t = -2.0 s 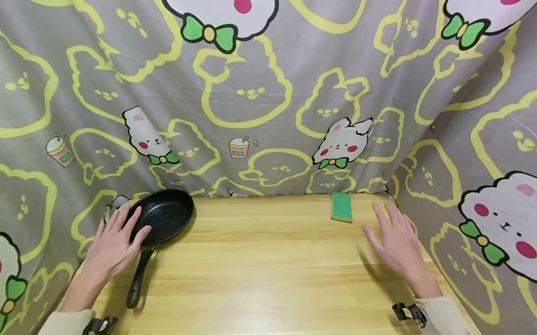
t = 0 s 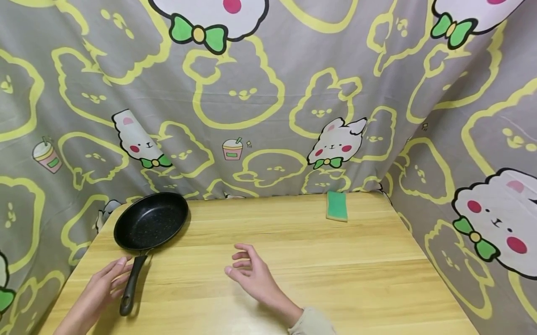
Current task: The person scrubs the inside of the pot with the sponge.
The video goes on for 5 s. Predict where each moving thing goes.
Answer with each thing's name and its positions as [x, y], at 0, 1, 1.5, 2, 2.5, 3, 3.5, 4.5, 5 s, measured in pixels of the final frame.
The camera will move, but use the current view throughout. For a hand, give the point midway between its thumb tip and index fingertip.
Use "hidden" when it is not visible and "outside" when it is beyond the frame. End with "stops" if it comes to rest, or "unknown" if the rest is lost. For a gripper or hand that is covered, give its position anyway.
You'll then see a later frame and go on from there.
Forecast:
black frying pan: [151, 226] [151, 226] [151, 227] [151, 226] [150, 227] [151, 227] [157, 225] [192, 223] [211, 221]
left hand: [125, 259] [135, 266] [136, 267] [135, 269] [135, 269] [136, 269] [146, 269] [186, 267] [208, 265]
right hand: [229, 259] [155, 289] [135, 301] [127, 304] [124, 302] [126, 302] [135, 301] [181, 301] [206, 299]

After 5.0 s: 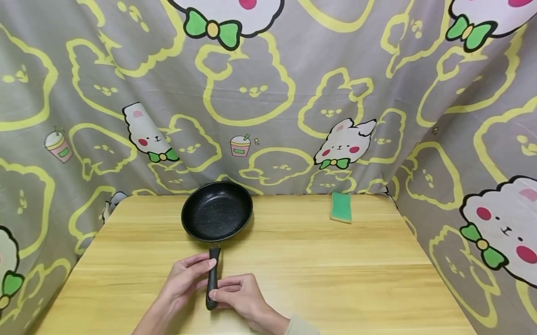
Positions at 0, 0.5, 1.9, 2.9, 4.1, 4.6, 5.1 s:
black frying pan: [216, 217] [235, 220] [267, 222] stops
left hand: [212, 261] [232, 264] [267, 265] [270, 267] [271, 272] stops
right hand: [210, 294] [231, 296] [267, 296] [288, 285] [333, 199] [335, 198] [337, 199]

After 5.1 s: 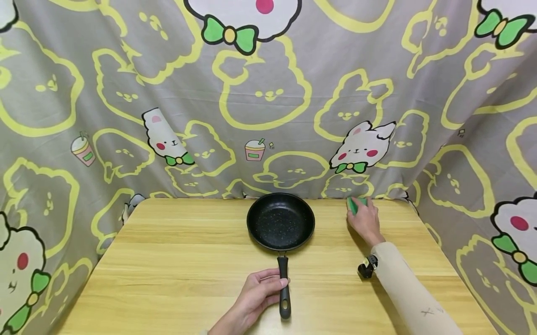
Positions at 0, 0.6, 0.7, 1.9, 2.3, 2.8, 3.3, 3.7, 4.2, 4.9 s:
green and yellow sponge: [356, 208] [355, 213] [354, 215] [307, 215] [295, 215] [295, 221] [288, 237] [278, 241] [262, 235] [258, 220]
right hand: [354, 204] [354, 210] [352, 212] [305, 217] [295, 217] [295, 223] [291, 240] [280, 242] [261, 233] [254, 217]

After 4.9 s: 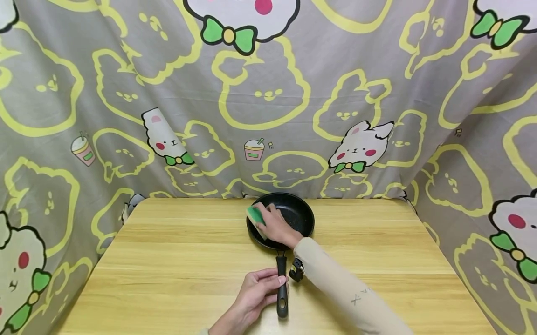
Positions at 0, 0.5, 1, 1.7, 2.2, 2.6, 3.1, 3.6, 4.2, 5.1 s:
green and yellow sponge: [258, 220] [267, 206] [282, 207] [292, 223] [281, 239] [272, 241] [262, 233] [260, 226] [260, 218] [282, 214]
right hand: [254, 216] [265, 208] [282, 212] [291, 229] [282, 241] [271, 240] [258, 230] [254, 222] [256, 219] [282, 219]

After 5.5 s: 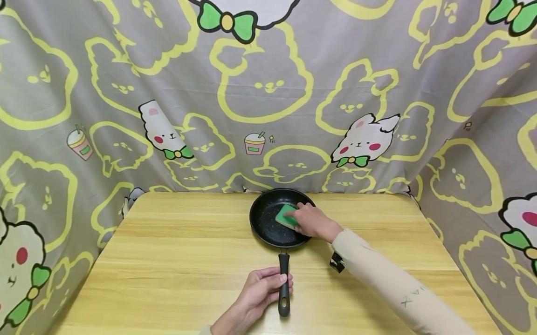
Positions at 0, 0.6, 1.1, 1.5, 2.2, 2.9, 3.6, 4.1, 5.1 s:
green and yellow sponge: [288, 217] [281, 228] [268, 229] [266, 225] [267, 214] [281, 207] [290, 215] [287, 225] [269, 232]
right hand: [290, 224] [284, 232] [269, 232] [265, 228] [266, 217] [282, 210] [294, 222] [290, 230] [269, 233]

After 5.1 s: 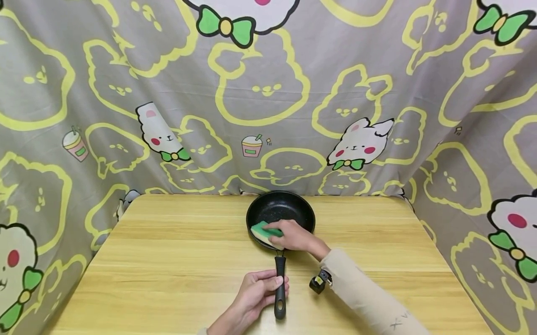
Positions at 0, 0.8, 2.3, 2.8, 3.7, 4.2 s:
green and yellow sponge: [266, 234] [260, 216] [288, 219] [282, 234] [263, 232] [262, 219]
right hand: [266, 234] [259, 216] [290, 224] [286, 237] [262, 231] [259, 219]

